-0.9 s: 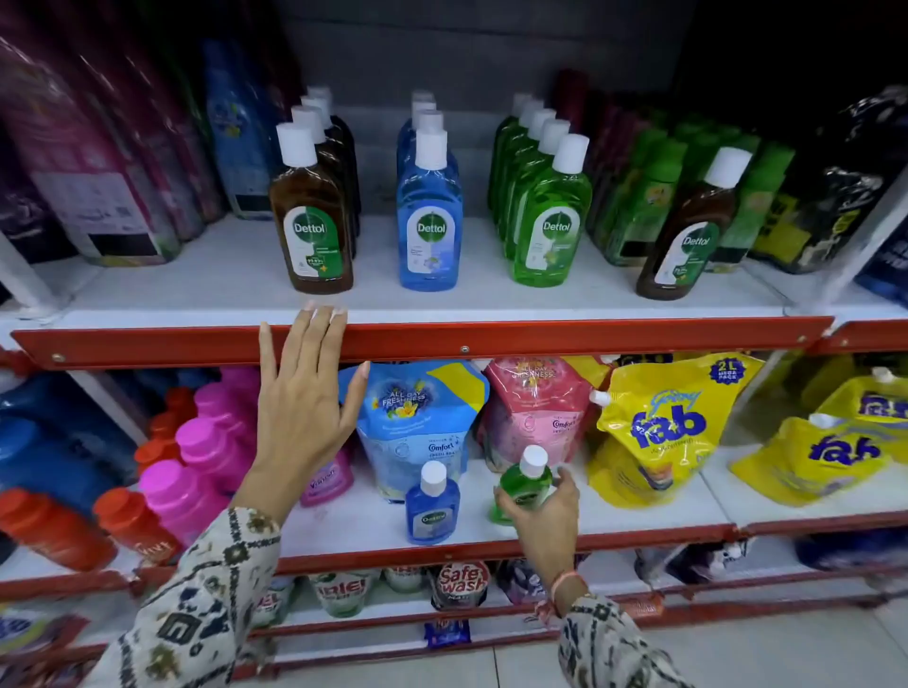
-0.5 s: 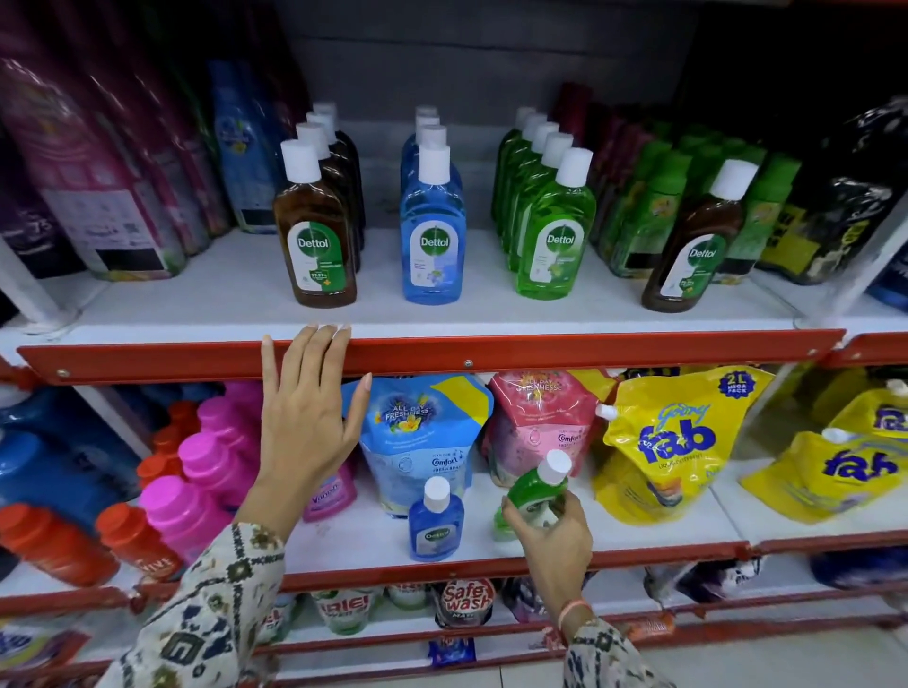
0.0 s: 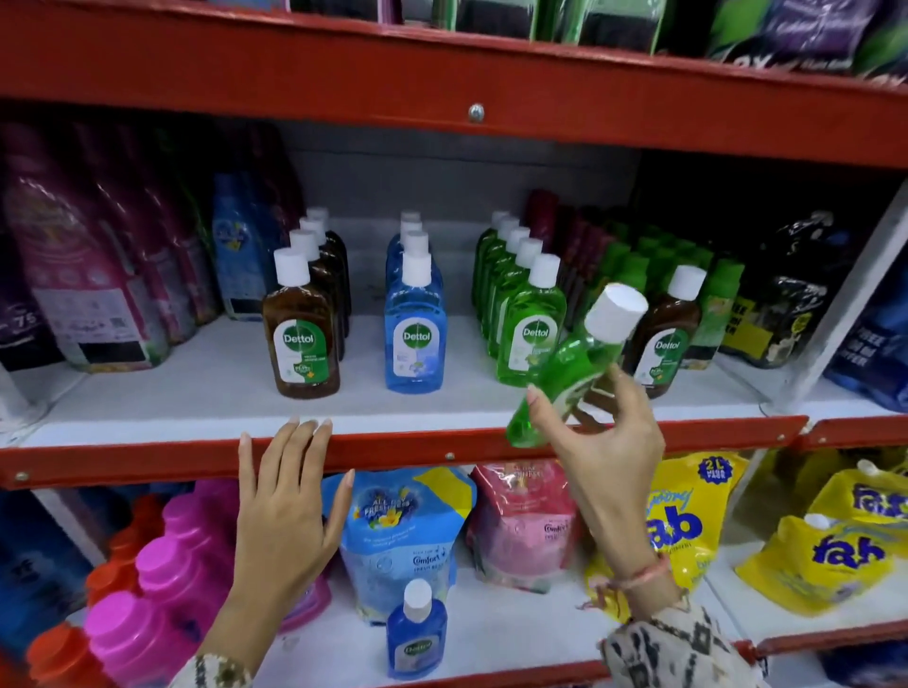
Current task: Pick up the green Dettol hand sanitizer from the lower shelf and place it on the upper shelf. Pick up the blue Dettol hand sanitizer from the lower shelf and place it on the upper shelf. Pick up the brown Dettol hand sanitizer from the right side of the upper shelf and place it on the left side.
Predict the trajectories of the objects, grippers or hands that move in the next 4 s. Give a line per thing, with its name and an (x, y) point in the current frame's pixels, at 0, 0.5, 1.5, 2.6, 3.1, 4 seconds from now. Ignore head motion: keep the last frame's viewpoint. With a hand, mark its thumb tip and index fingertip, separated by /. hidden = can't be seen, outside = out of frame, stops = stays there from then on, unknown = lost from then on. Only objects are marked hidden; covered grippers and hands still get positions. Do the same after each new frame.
green Dettol bottle: (573, 372) (544, 351) stops
blue Dettol bottle: (416, 634) (416, 634) (416, 634) (423, 355) stops
right hand: (535, 392)/(579, 358) (517, 359)/(558, 361) (378, 651)/(437, 603) (384, 364)/(460, 313) (385, 355)/(432, 348) (622, 362)/(687, 365)

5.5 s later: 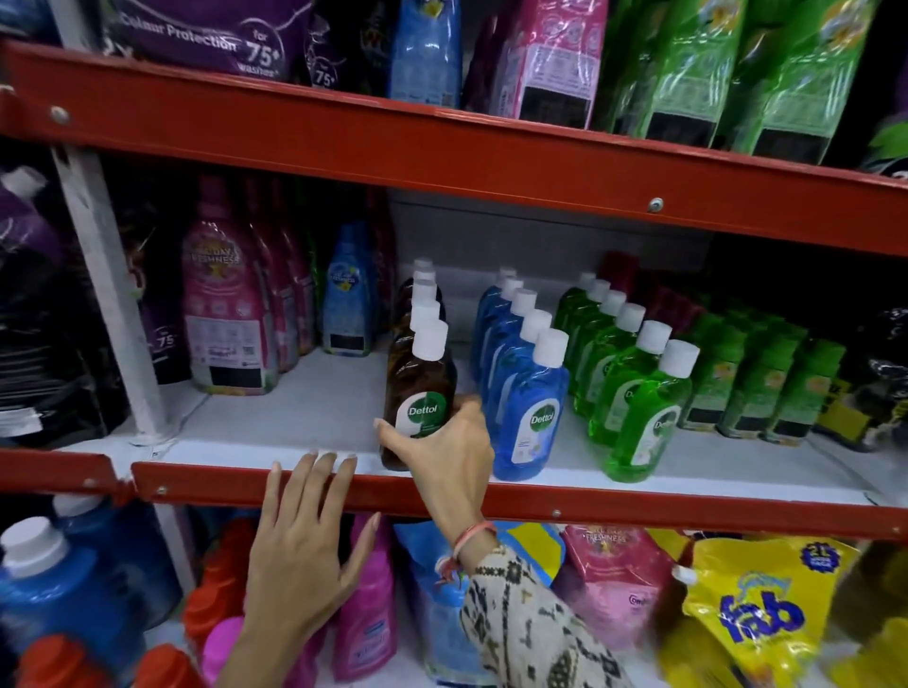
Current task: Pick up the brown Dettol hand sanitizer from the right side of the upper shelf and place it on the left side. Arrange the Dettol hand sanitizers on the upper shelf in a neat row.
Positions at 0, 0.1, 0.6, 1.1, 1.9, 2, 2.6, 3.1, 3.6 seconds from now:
left hand: (370, 515)/(343, 462) (367, 512)/(344, 464) (385, 455)/(380, 399) (382, 435)/(385, 393) (540, 432)/(505, 400) (528, 427)/(505, 399) (539, 431)/(506, 397) (675, 423)/(635, 417) (660, 407)/(640, 413)
right hand: (377, 418)/(447, 408) (375, 418)/(446, 408) (422, 444)/(438, 409) (429, 457)/(439, 415) (558, 464)/(554, 430) (561, 469)/(559, 434) (575, 461)/(574, 424) (660, 459)/(665, 425) (676, 467)/(675, 425)

